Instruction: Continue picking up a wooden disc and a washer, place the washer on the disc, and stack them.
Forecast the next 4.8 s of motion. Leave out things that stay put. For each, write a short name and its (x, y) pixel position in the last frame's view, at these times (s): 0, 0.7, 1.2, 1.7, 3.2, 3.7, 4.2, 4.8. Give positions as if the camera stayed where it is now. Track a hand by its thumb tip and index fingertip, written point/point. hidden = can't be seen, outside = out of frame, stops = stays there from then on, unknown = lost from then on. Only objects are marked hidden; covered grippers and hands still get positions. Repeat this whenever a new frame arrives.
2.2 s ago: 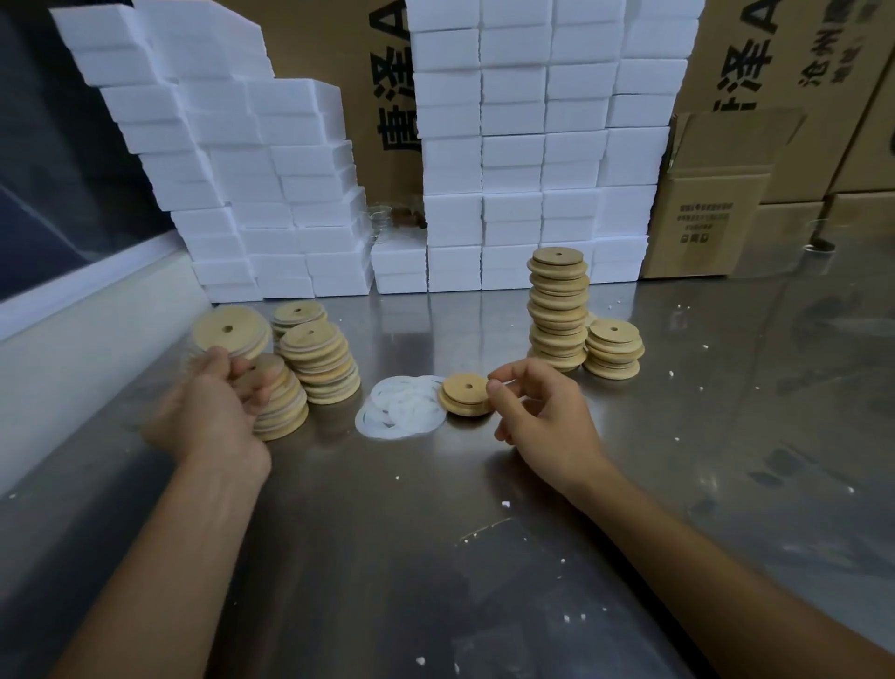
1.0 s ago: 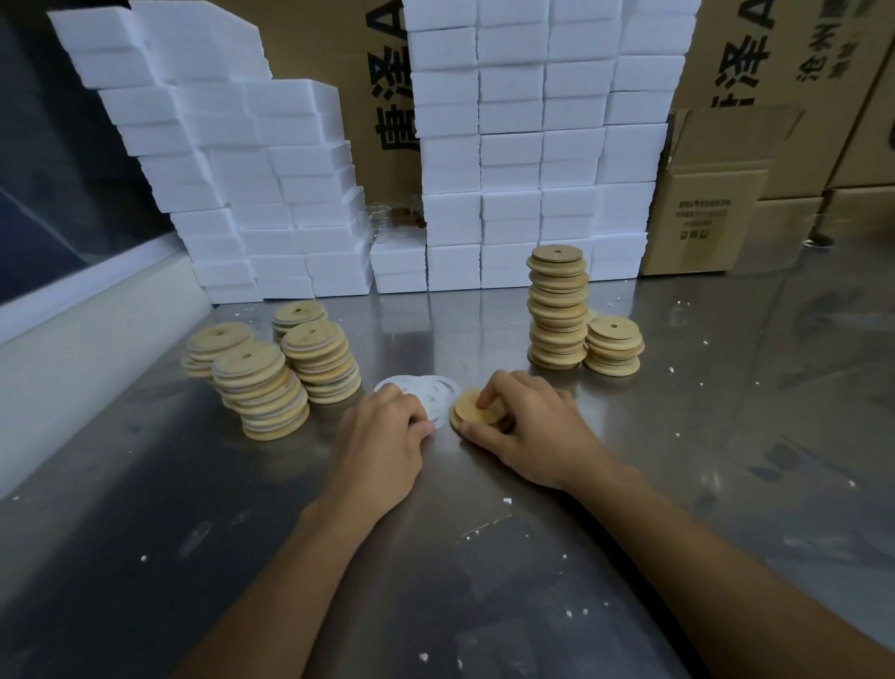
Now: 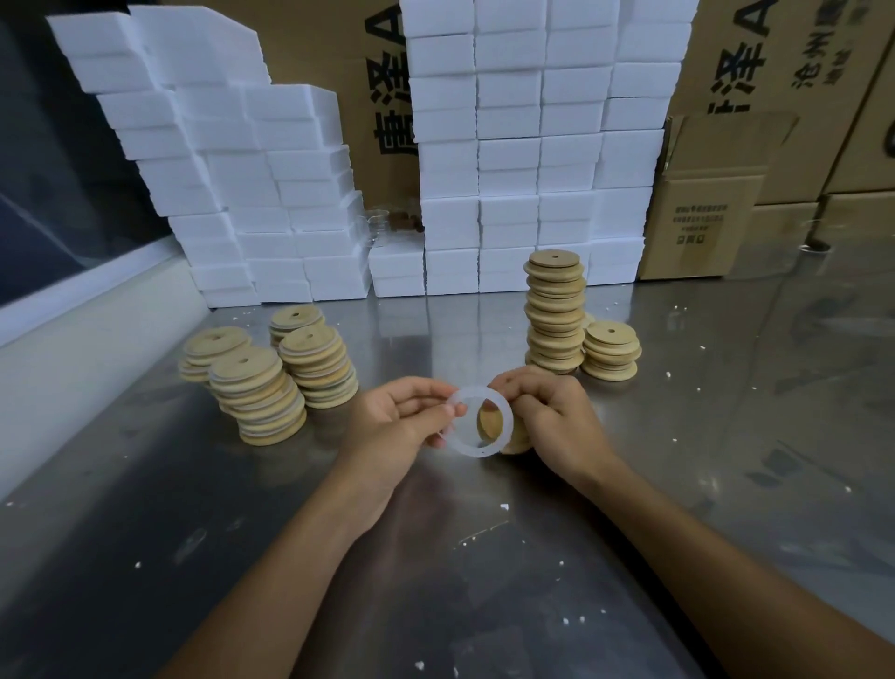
round wooden disc: (505, 426) (478, 438) (454, 419) (452, 414) stops
translucent white ring washer: (477, 421) (470, 426) (455, 407) (452, 412) (451, 420) stops
left hand: (451, 409)/(456, 396) (464, 413)/(464, 403) (440, 388)/(444, 390) (432, 394)/(432, 399) (420, 405)/(419, 414) (421, 410)/(416, 417) (425, 398)/(427, 395) (428, 401)/(433, 401)
right hand: (522, 402)/(490, 410) (476, 392)/(458, 400) (474, 392)/(474, 392) (475, 395)/(474, 398) (480, 402)/(480, 411) (478, 405)/(481, 410) (470, 412)/(465, 407) (471, 409)/(467, 407)

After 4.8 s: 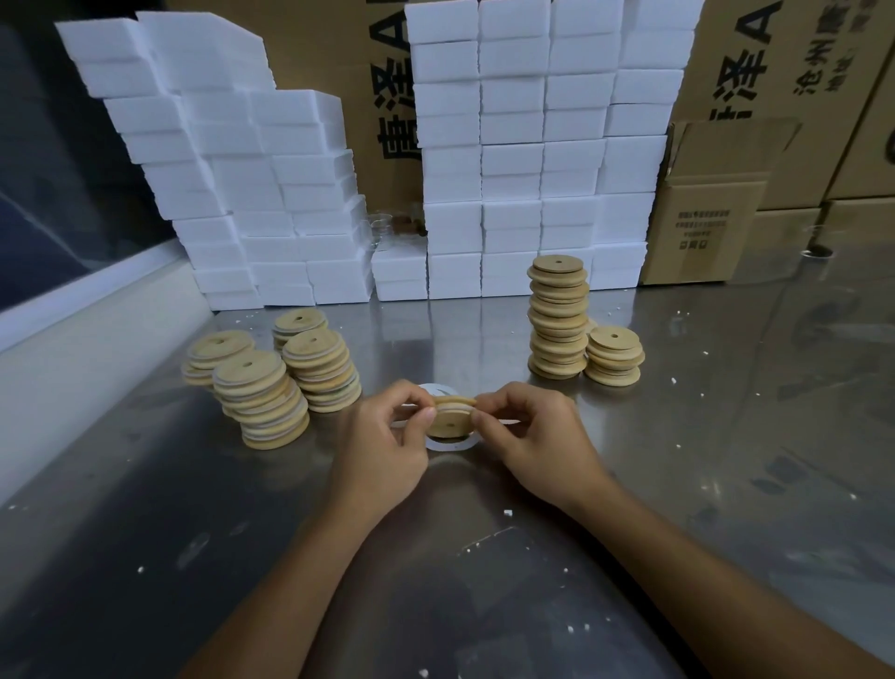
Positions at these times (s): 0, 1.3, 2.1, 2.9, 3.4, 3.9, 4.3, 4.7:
left hand: (432, 406)/(436, 406) (443, 407)/(448, 395) (442, 414)/(441, 404) (435, 419)/(452, 398) (435, 422)/(458, 402) (422, 424)/(437, 405) (442, 417)/(445, 402) (453, 404)/(456, 410)
right hand: (475, 413)/(471, 412) (471, 412)/(468, 399) (475, 411)/(472, 404) (472, 422)/(481, 425) (482, 433)/(488, 433) (472, 417)/(477, 426) (484, 414)/(469, 406) (467, 413)/(466, 411)

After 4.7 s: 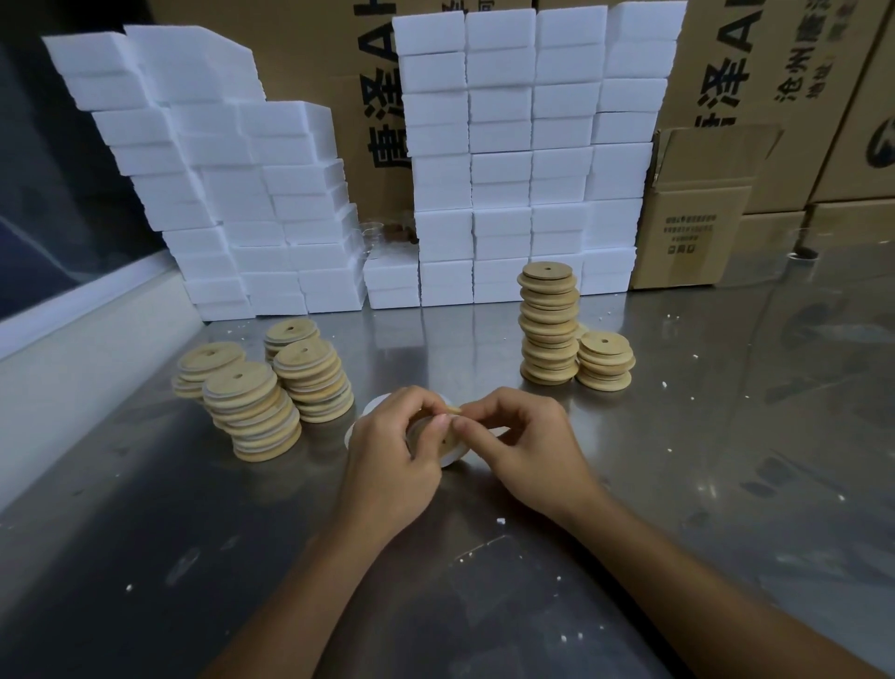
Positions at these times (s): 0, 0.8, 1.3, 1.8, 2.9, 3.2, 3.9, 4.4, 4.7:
round wooden disc: (441, 435) (439, 433) (445, 437) (439, 436) (441, 433) (439, 432) (435, 422) (460, 431) (456, 435)
translucent white ring washer: (443, 438) (442, 437) (447, 440) (442, 438) (441, 430) (439, 429) (435, 421) (460, 428) (456, 432)
left hand: (444, 413)/(447, 419) (430, 413)/(434, 416) (433, 421)/(445, 424) (424, 423)/(445, 419) (412, 416)/(425, 411) (411, 415)/(421, 410) (404, 414)/(412, 407) (441, 422)/(438, 419) (448, 419)/(448, 416)
right hand: (459, 422)/(458, 420) (469, 422)/(467, 423) (455, 424)/(453, 422) (465, 425)/(465, 425) (468, 424)/(469, 429) (472, 429)/(472, 431) (468, 431)/(466, 431) (474, 413)/(469, 410) (463, 424)/(455, 415)

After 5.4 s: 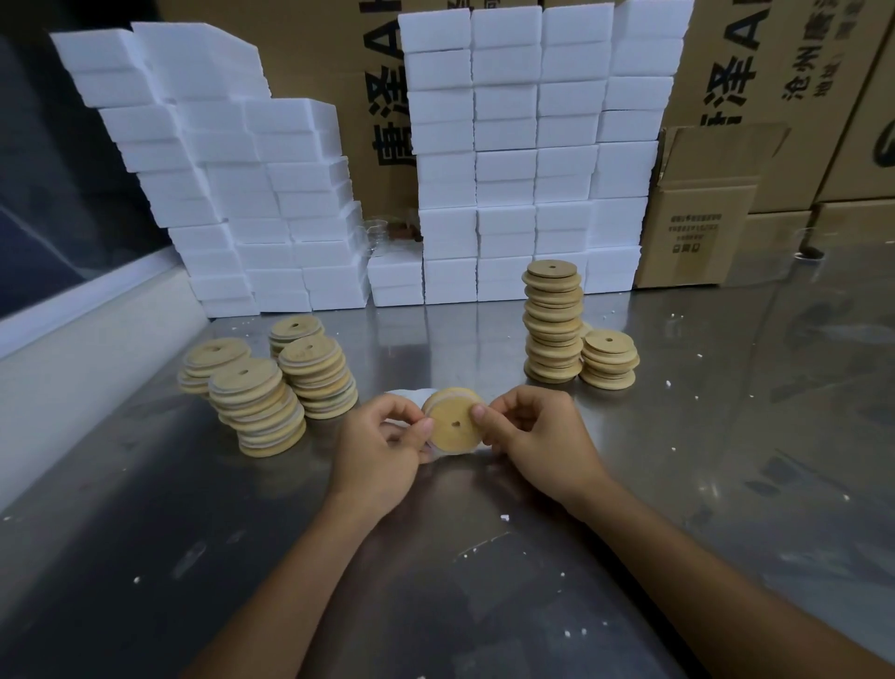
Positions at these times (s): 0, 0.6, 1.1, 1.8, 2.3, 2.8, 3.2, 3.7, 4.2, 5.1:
round wooden disc: (454, 421) (256, 330) (231, 357) stops
translucent white ring washer: (454, 421) (256, 332) (231, 360) stops
round wooden disc: (610, 344) (610, 344) (610, 344) (610, 344) (610, 344) (610, 346) (627, 365) (549, 373) (475, 424) (475, 435)
translucent white ring washer: hidden hidden hidden hidden hidden hidden (408, 418) (410, 389) (465, 423) (467, 423)
left hand: (422, 424)/(421, 427) (241, 352)/(247, 355) (379, 387)/(384, 395) (414, 442)/(405, 445) (414, 439)/(407, 445) (405, 440)/(406, 436) (401, 429)/(406, 416) (402, 379)/(409, 376) (448, 400)/(446, 405) (441, 403)/(458, 400)
right hand: (473, 407)/(486, 422) (472, 406)/(479, 426) (510, 385)/(514, 403) (578, 390)/(604, 349) (575, 373)/(611, 323) (592, 354)/(614, 336) (623, 359)/(632, 357) (565, 385)/(557, 350) (489, 400)/(484, 410) (492, 407)/(487, 413)

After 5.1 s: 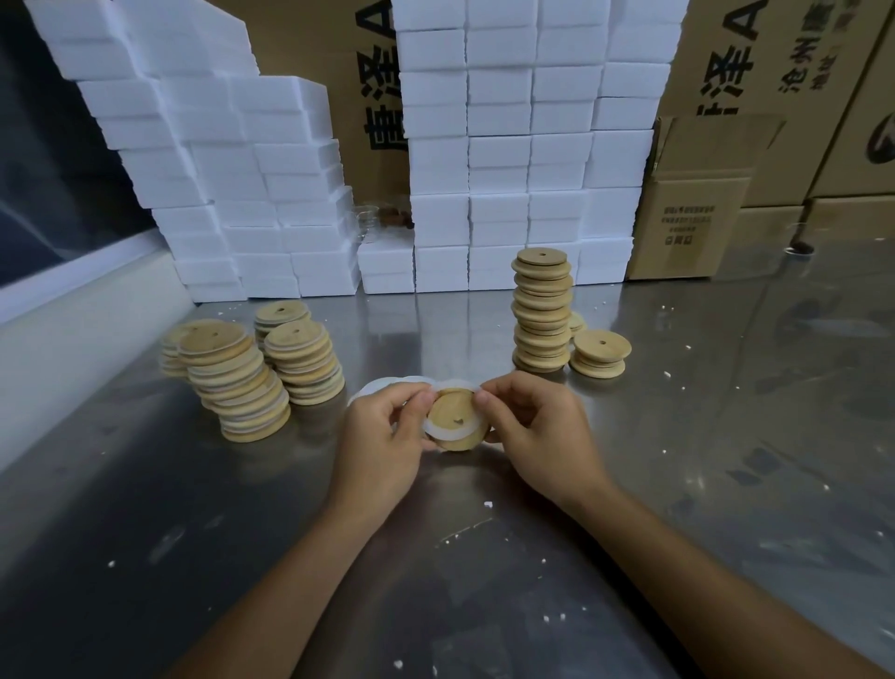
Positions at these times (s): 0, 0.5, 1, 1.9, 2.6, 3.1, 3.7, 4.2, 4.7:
left hand: (427, 389)/(444, 387) (430, 396)/(438, 391) (431, 405)/(431, 398) (439, 413)/(441, 391) (440, 411)/(443, 405) (432, 410)/(436, 401) (436, 402)/(441, 400) (441, 406)/(444, 402) (445, 406)/(448, 410)
right hand: (478, 395)/(473, 400) (479, 405)/(479, 407) (481, 408)/(481, 411) (479, 411)/(474, 408) (476, 412)/(478, 419) (474, 416)/(477, 424) (475, 405)/(476, 401) (477, 401)/(474, 402) (463, 416)/(462, 412)

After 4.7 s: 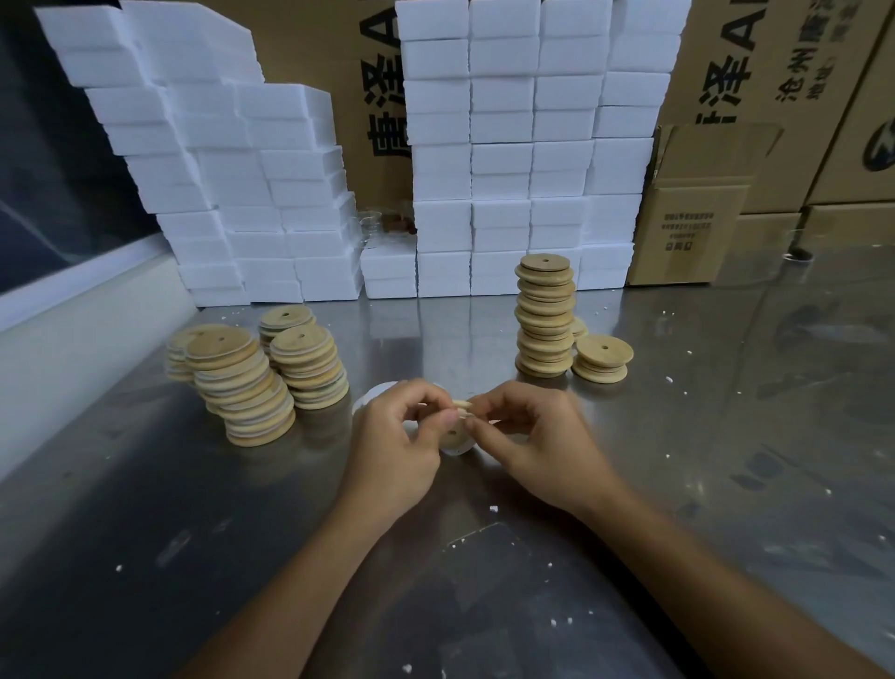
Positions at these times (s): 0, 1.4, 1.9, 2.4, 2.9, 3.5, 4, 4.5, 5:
round wooden disc: (454, 426) (448, 431) (449, 428) (455, 427) (452, 424) (452, 430) (448, 426) (469, 396) (463, 386)
translucent white ring washer: (456, 430) (451, 434) (450, 428) (457, 425) (454, 423) (455, 426) (449, 425) (468, 401) (463, 388)
left hand: (450, 410)/(454, 415) (439, 409)/(451, 409) (433, 409)/(441, 409) (436, 416)/(438, 412) (433, 412)/(436, 406) (444, 415)/(445, 410) (426, 413)/(430, 409) (442, 407)/(441, 416) (436, 395)/(434, 401)
right hand: (469, 420)/(467, 417) (469, 419)/(466, 420) (471, 426)/(469, 424) (486, 420)/(484, 422) (477, 417)/(477, 423) (476, 421)/(475, 423) (476, 432)/(479, 426) (495, 388)/(496, 388) (480, 393)/(481, 410)

